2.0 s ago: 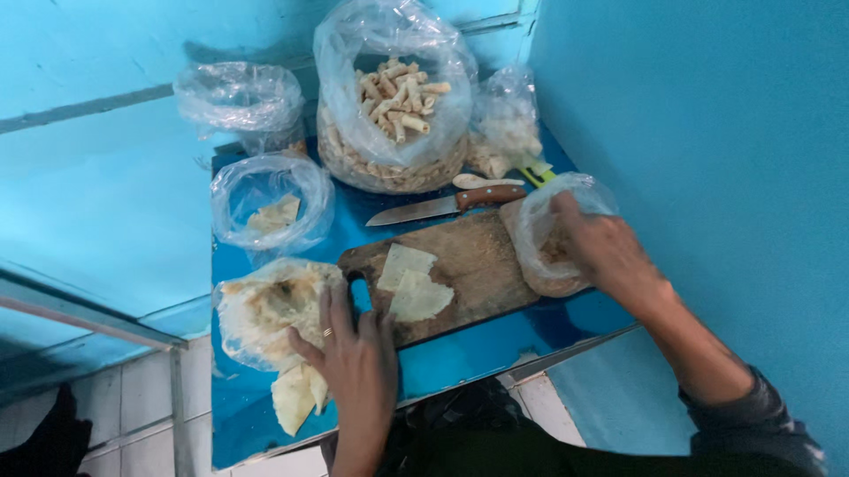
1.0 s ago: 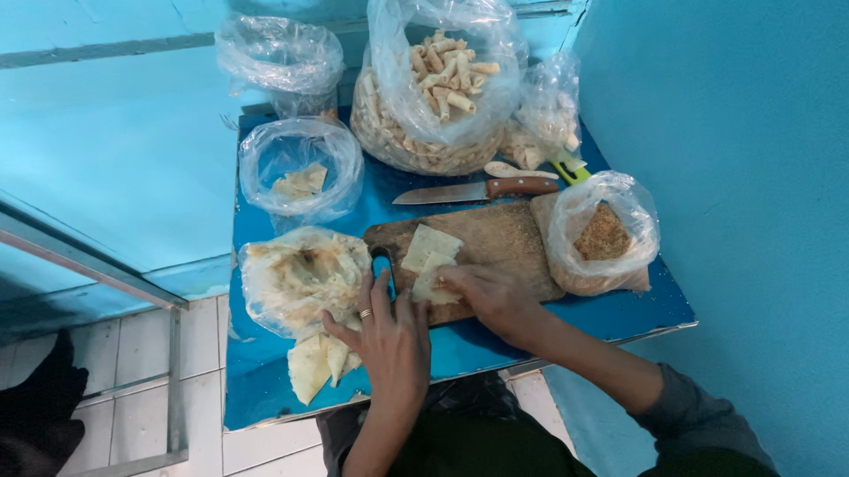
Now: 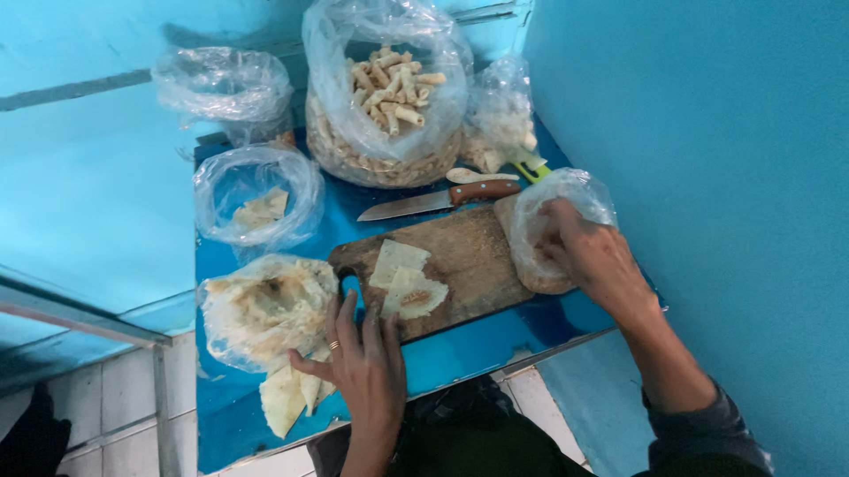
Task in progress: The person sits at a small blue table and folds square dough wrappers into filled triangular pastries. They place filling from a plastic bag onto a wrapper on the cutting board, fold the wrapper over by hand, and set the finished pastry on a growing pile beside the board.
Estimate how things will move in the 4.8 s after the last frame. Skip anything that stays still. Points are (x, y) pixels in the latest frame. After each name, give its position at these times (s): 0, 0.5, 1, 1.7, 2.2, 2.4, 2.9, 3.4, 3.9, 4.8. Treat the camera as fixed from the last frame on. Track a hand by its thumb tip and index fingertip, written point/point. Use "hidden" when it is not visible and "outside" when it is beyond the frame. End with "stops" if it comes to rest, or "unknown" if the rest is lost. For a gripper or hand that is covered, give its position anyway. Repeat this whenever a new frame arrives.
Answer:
pale dough wrapper: (414, 295) (414, 295) (414, 295) (414, 295) (417, 300) (416, 301) (417, 299) (411, 292) (408, 290) (397, 277)
left hand: (389, 320)/(376, 313) (392, 318)/(378, 306) (401, 317)/(391, 312) (399, 330)/(387, 313) (398, 331)/(392, 325) (402, 331)/(395, 323) (411, 328)/(405, 303) (415, 329)/(409, 308) (412, 330)/(404, 304) (400, 294)/(391, 287)
right hand: (547, 247)/(546, 210) (460, 262)/(470, 221) (424, 307)/(408, 286) (457, 297)/(462, 261) (453, 296)/(458, 259) (447, 304)/(445, 270) (455, 300)/(455, 266) (440, 308)/(439, 279) (428, 303)/(430, 278) (409, 292)/(402, 250)

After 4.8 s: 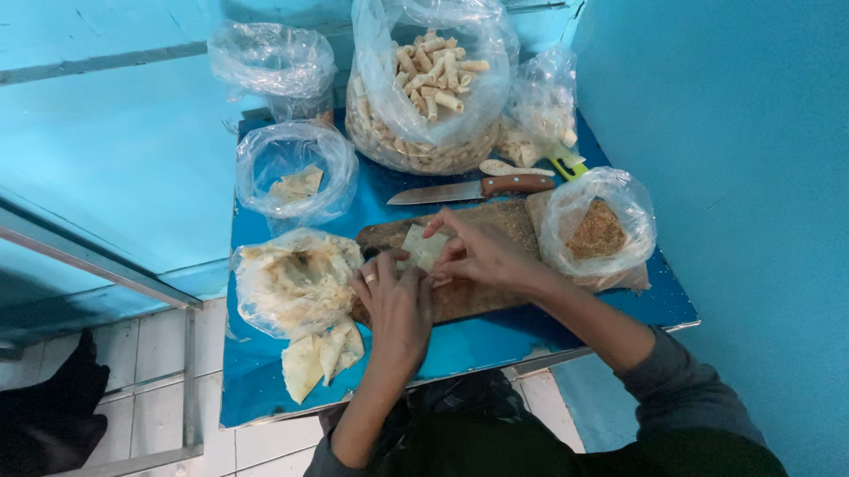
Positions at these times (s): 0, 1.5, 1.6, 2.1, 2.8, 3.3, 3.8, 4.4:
pale dough wrapper: (427, 264) (422, 256) (421, 255) (423, 248) (420, 244) (422, 238) (418, 233) (445, 295)
left hand: (427, 281)/(419, 274) (423, 272)/(419, 258) (428, 274)/(420, 264) (418, 254)/(411, 232) (419, 254)/(414, 250) (413, 252)/(402, 226) (409, 244)/(400, 226) (449, 311)/(444, 276)
right hand: (436, 280)/(433, 238) (441, 270)/(438, 251) (438, 265)/(441, 244) (437, 256)/(435, 242) (444, 256)/(435, 235) (427, 236)/(420, 225) (433, 248)/(420, 223) (466, 296)/(458, 261)

